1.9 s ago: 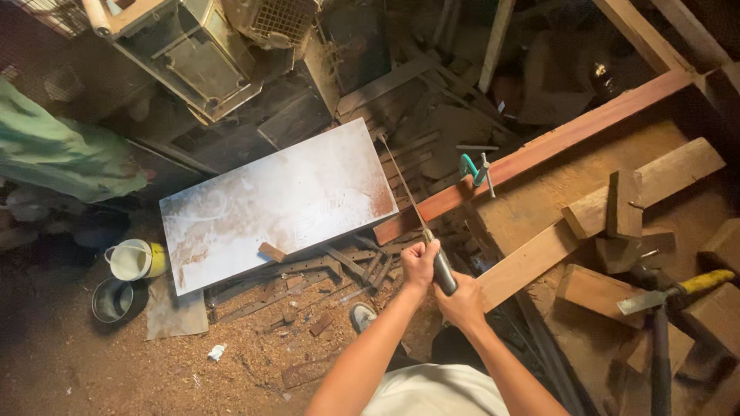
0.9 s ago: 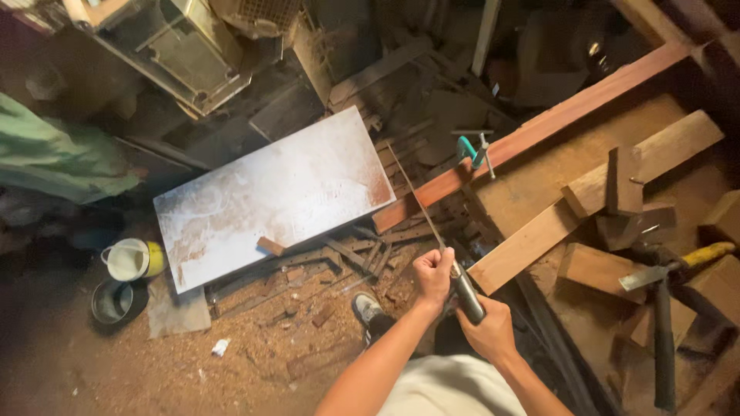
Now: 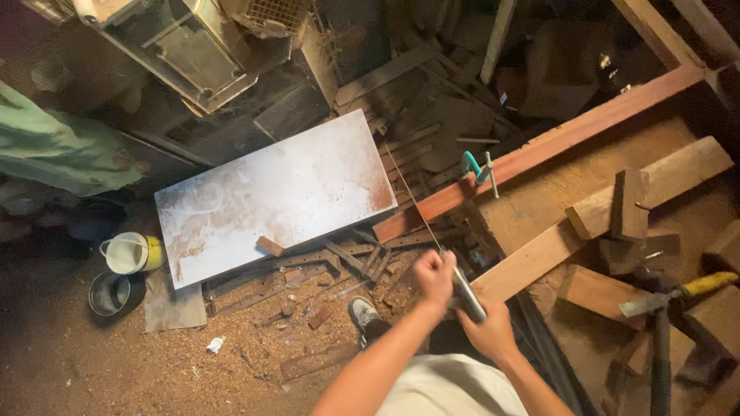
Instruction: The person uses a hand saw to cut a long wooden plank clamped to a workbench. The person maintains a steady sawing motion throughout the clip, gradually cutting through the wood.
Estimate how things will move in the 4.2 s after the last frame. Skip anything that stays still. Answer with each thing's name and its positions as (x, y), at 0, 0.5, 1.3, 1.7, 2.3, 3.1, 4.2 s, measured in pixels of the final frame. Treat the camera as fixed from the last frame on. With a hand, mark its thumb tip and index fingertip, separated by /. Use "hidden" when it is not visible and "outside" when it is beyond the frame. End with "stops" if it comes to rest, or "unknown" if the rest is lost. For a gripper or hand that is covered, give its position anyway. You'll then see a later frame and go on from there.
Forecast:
hand saw with dark handle: (439, 246) (448, 265) (439, 255) (435, 243) (423, 227) (418, 213) (400, 190)
left hand: (450, 252)/(439, 272) (459, 273)/(446, 294) (445, 259)/(431, 279) (443, 245)/(430, 265) (430, 236)/(421, 252) (402, 240)/(388, 206) (391, 230)/(380, 215)
right hand: (460, 311)/(463, 302) (469, 330)/(472, 331) (449, 322)/(453, 322) (444, 304)/(456, 309) (427, 276)/(439, 283) (418, 253)/(432, 252) (399, 228)/(408, 231)

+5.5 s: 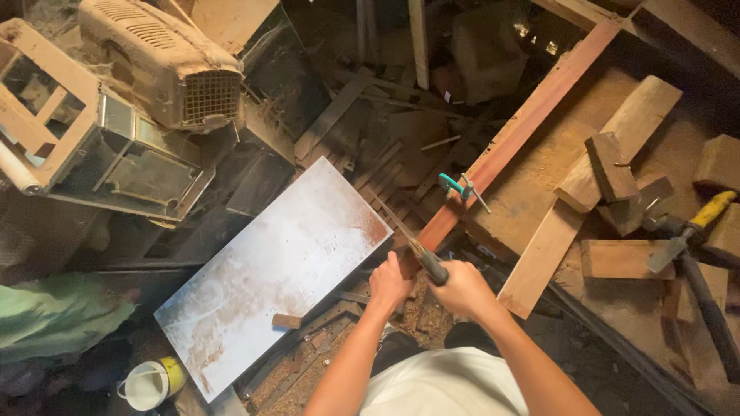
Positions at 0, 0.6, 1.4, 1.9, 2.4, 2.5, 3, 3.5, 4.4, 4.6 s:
hand saw with dark handle: (415, 245) (425, 254) (412, 244) (426, 252) (448, 277) (429, 256) (454, 289) (435, 264) (456, 284) (425, 254)
right hand: (430, 282)/(438, 282) (447, 296)/(452, 294) (428, 282)/(431, 282) (444, 293)/(451, 293) (473, 327)/(486, 331) (451, 304)/(456, 302) (476, 345)/(487, 345) (453, 310)/(460, 311) (487, 344)/(492, 338) (449, 298)/(450, 294)

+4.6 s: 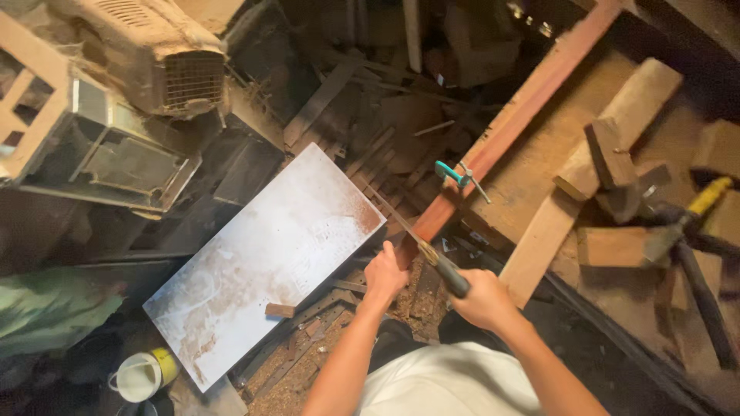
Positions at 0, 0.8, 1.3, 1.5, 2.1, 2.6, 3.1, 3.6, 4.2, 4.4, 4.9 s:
hand saw with dark handle: (424, 247) (408, 234) (439, 265) (412, 236) (414, 238) (448, 274) (442, 269) (415, 242) (413, 242) (425, 255) (420, 248)
right hand: (450, 291)/(451, 287) (426, 273)/(429, 271) (455, 314)/(461, 310) (428, 277)/(431, 273) (438, 290)/(437, 281) (466, 326)/(476, 325) (457, 320)/(466, 318) (436, 287)/(439, 280) (435, 287)/(441, 287) (447, 301)/(452, 297) (443, 295)/(448, 293)

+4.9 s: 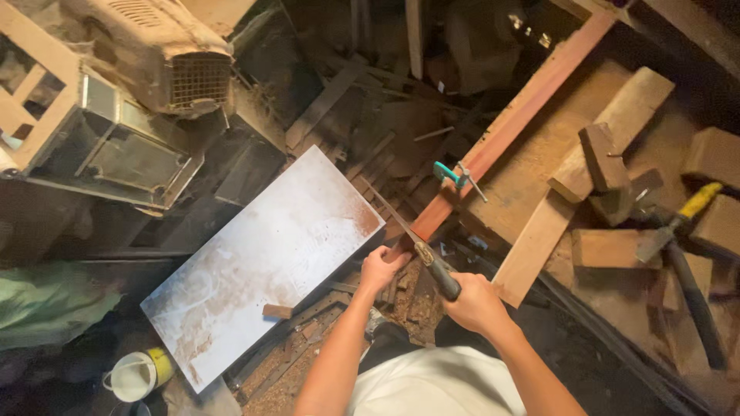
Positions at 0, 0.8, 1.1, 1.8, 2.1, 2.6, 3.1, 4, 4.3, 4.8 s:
hand saw with dark handle: (421, 247) (429, 253) (463, 279) (455, 282) (411, 236) (439, 263) (446, 270) (447, 279) (407, 235) (443, 270)
right hand: (442, 293)/(447, 291) (455, 303)/(460, 301) (500, 335)/(503, 330) (490, 341)/(498, 338) (427, 280)/(432, 278) (456, 308)/(462, 304) (472, 329)/(477, 324) (467, 335)/(476, 333) (425, 276)/(429, 277) (458, 317)/(461, 309)

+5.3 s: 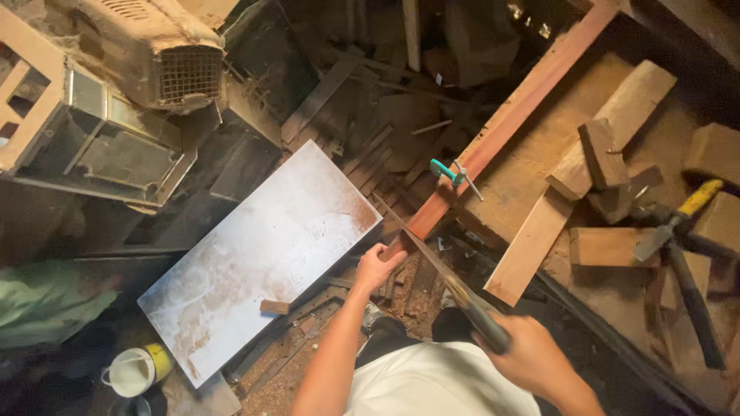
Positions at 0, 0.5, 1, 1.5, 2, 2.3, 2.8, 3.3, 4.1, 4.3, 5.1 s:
hand saw with dark handle: (452, 282) (429, 263) (428, 258) (436, 266) (401, 226) (440, 269) (412, 240) (407, 231) (403, 233) (438, 270) (453, 277)
right hand: (475, 339)/(480, 331) (438, 313)/(455, 303) (452, 313)/(458, 295) (458, 324)/(462, 301) (421, 266)/(416, 247) (471, 339)/(468, 311) (439, 296)/(436, 268) (427, 272)/(432, 267) (418, 269)/(419, 266) (457, 319)/(456, 305) (473, 339)/(480, 326)

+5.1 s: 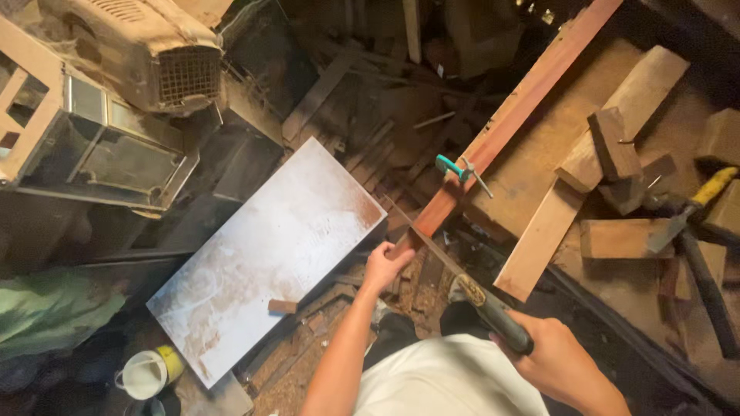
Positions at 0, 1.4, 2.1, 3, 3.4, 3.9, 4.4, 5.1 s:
hand saw with dark handle: (464, 280) (450, 274) (462, 280) (437, 252) (463, 278) (441, 255) (424, 240) (414, 236)
right hand: (487, 343)/(494, 329) (473, 328)/(484, 327) (488, 335)/(495, 330) (471, 300)/(477, 301) (492, 326)/(497, 323) (472, 307)/(472, 296) (446, 284)/(452, 280) (431, 278)/(432, 271)

